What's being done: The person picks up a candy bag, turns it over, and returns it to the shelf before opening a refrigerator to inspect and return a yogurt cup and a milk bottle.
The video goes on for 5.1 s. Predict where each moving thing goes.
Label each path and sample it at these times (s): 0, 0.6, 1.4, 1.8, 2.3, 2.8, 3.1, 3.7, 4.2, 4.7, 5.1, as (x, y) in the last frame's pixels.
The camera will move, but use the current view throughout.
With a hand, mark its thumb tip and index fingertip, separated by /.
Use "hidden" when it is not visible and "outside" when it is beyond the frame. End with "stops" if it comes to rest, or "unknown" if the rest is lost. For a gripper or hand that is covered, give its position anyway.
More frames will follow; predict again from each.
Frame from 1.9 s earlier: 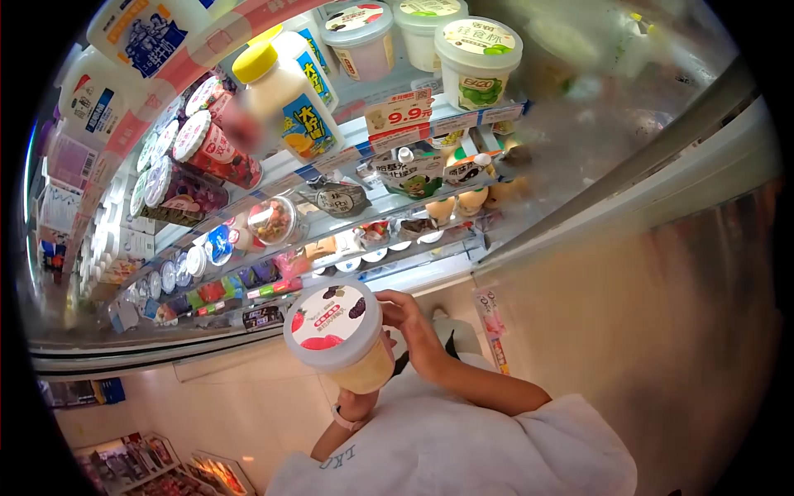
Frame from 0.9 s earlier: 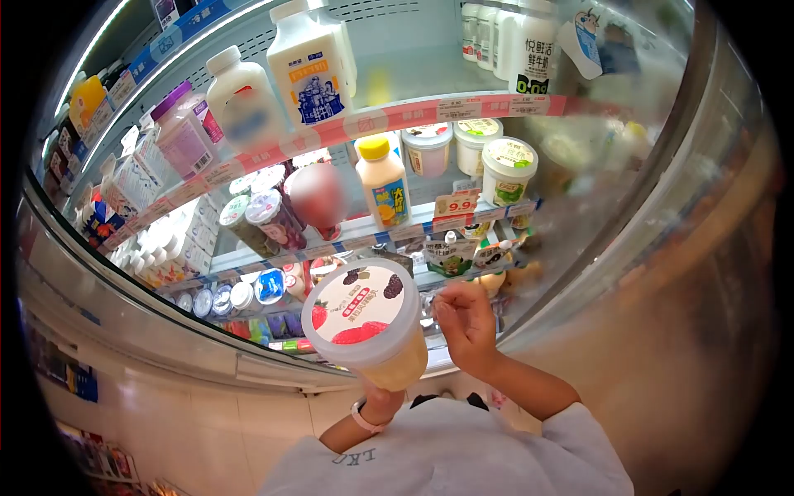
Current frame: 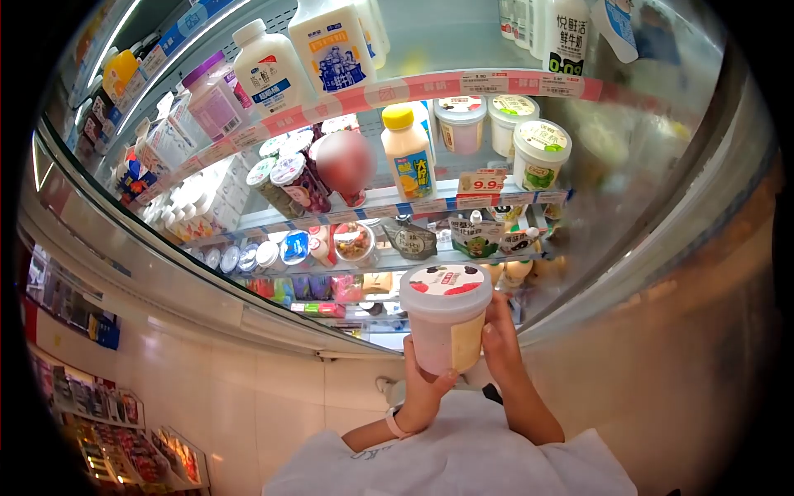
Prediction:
pink berry yogurt cup: (447, 316) (447, 327) (432, 335) (434, 335) (440, 331) (444, 332) (440, 334) (472, 337) (463, 372) (466, 365) (490, 346)
left hand: (456, 369)/(426, 330) (426, 377)/(441, 331) (406, 383)/(442, 333) (406, 383)/(442, 335) (418, 383)/(435, 334) (422, 383)/(438, 332) (406, 380)/(444, 335) (473, 376)/(419, 370) (476, 368)/(425, 338) (473, 372)/(431, 326) (474, 355)/(461, 294)
right hand: (484, 327)/(481, 282) (499, 319)/(489, 279) (484, 376)/(488, 336) (481, 372)/(485, 338) (471, 375)/(474, 352) (485, 391)/(483, 366) (507, 391)/(538, 380) (466, 405)/(465, 333) (447, 363)/(469, 319) (453, 368)/(478, 326) (450, 367)/(460, 311)

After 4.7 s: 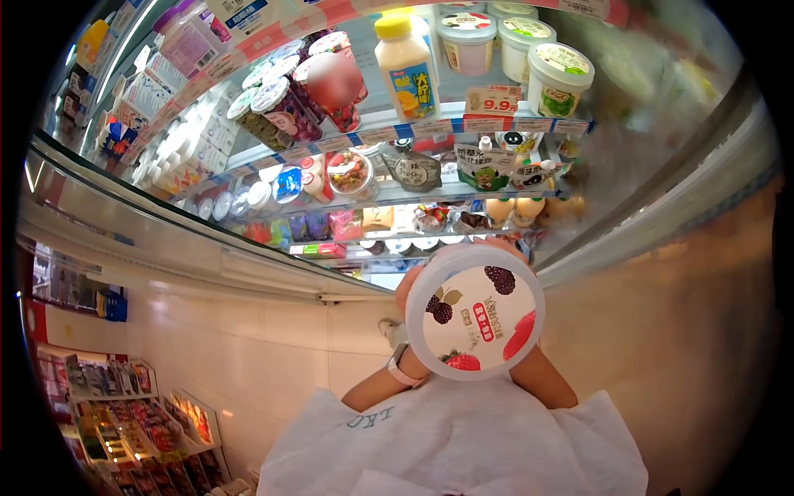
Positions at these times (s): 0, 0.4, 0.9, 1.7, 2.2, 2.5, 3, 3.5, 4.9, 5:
pink berry yogurt cup: (475, 311) (504, 290) (520, 347) (524, 363) (524, 361) (522, 355) (484, 248) (538, 233) (522, 252) (504, 253)
left hand: (482, 320)/(434, 263) (483, 300)/(470, 227) (505, 368)/(487, 266) (500, 351)/(497, 288) (506, 347)/(499, 284) (507, 351)/(495, 285) (421, 288)/(463, 259) (426, 331)/(460, 256) (399, 333)/(354, 276) (401, 327)/(353, 273)
right hand: (460, 316)/(493, 263) (456, 314)/(468, 245) (548, 354)/(493, 298) (557, 359)/(506, 312) (560, 364)/(511, 309) (550, 357)/(496, 300) (517, 290)/(484, 224) (567, 232)/(493, 204) (536, 242)/(465, 230) (545, 234)/(456, 225)

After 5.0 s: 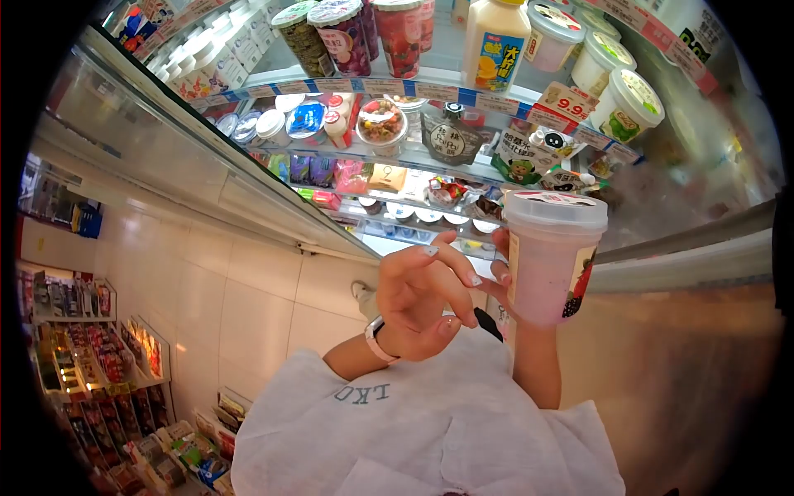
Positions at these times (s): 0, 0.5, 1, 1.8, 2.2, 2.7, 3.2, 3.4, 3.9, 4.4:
pink berry yogurt cup: (552, 257) (519, 243) (532, 262) (565, 287) (569, 290) (586, 296) (586, 296) (585, 294) (575, 294) (581, 298)
left hand: (457, 318)/(428, 246) (450, 306)/(412, 233) (473, 304)/(438, 248) (493, 326)/(469, 274) (525, 320)/(503, 247) (485, 315)/(483, 298) (476, 316)/(481, 309) (473, 308)/(476, 299) (458, 296)/(468, 288) (470, 303)/(475, 297)
right hand: (594, 250)/(512, 214) (571, 254)/(498, 220) (572, 260)/(506, 230) (583, 276)/(527, 231) (584, 276)/(535, 231) (594, 290)/(577, 271) (590, 290)/(582, 280) (587, 289)/(578, 280) (586, 289)/(567, 274) (581, 290)/(562, 247)

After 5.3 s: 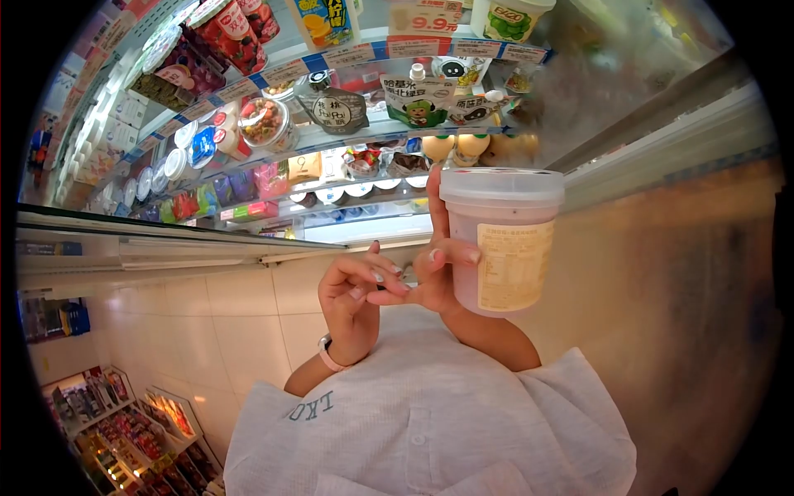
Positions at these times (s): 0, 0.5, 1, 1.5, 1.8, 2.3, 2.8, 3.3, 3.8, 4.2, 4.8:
pink berry yogurt cup: (501, 241) (495, 244) (487, 255) (486, 264) (486, 266) (481, 256) (496, 233) (430, 320) (444, 290) (442, 310) (438, 315)
left hand: (361, 287)/(373, 280) (359, 290)/(367, 282) (354, 290)/(363, 284) (350, 300)/(359, 295) (348, 308)/(358, 302) (345, 306)/(355, 303) (376, 306)/(349, 253) (386, 308)/(370, 222) (417, 313)/(353, 229) (411, 322)/(350, 262) (436, 368)/(379, 262)
right hand: (498, 237)/(469, 210) (492, 241)/(475, 241) (495, 243)/(452, 244) (490, 248)/(457, 252) (488, 256)/(451, 249) (475, 223)/(400, 195) (532, 177)/(460, 166) (471, 368)/(447, 226) (495, 238)/(448, 210) (495, 249)/(436, 229) (487, 262)/(434, 236)

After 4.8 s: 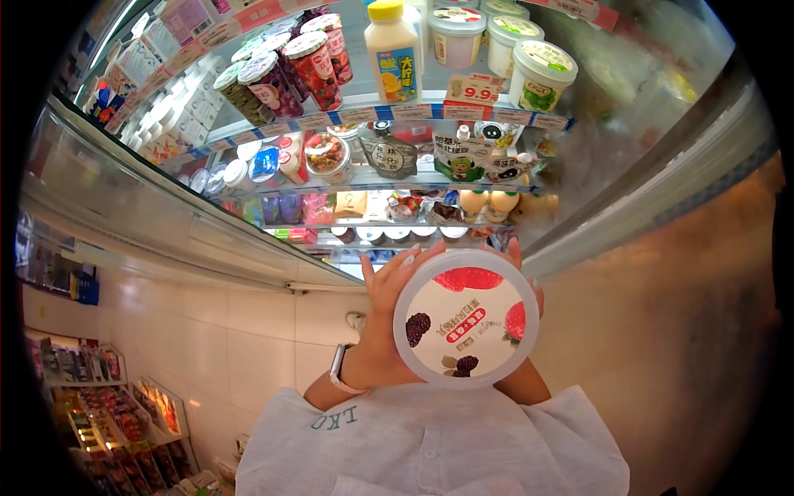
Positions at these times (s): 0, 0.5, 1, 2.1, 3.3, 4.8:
pink berry yogurt cup: (466, 317) (455, 323) (442, 300) (427, 265) (460, 41) (466, 59)
left hand: (459, 362)/(430, 265) (468, 336)/(408, 269) (444, 303)/(394, 258) (438, 292)/(394, 236) (401, 223)/(397, 173) (403, 235)/(402, 189)
right hand: (507, 282)/(469, 259) (451, 331)/(481, 263) (455, 370)/(450, 313) (415, 309)/(426, 222) (447, 56)/(466, 4) (526, 72)/(571, 38)

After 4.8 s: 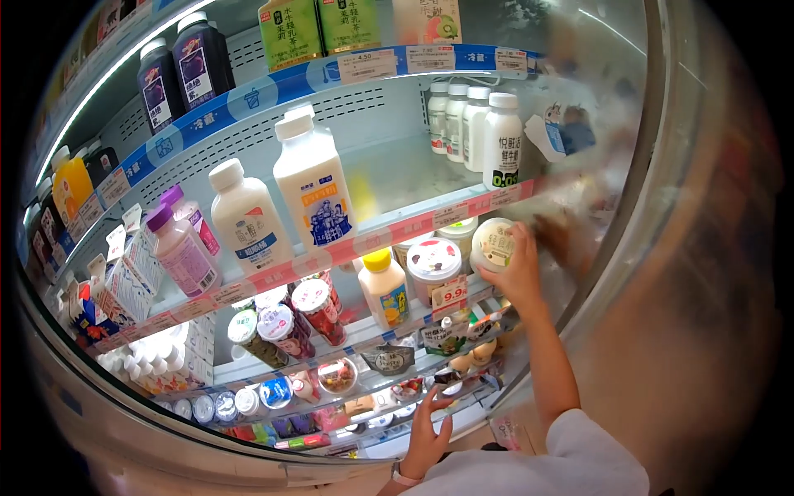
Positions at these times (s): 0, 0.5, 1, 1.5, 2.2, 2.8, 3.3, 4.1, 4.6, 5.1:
white yogurt cup with green grape label: (495, 249) (516, 340) (518, 339) (551, 356) (475, 392) (424, 392) (437, 390) (425, 397) (430, 380) (450, 359)
left hand: (449, 417)/(434, 389) (496, 398)/(444, 341) (519, 409)/(453, 371) (526, 424)/(469, 388) (472, 438)/(437, 357) (418, 405)/(353, 384) (457, 427)/(354, 391) (430, 445)/(366, 376) (413, 403)/(396, 375) (442, 401)/(380, 373)
right hand: (484, 267)/(510, 229) (561, 355)/(552, 282) (540, 321)/(481, 299) (540, 327)/(503, 312) (485, 379)/(460, 329) (471, 443)/(444, 337) (464, 423)/(461, 368) (473, 446)/(455, 347) (443, 413)/(450, 338) (483, 347)/(457, 340)

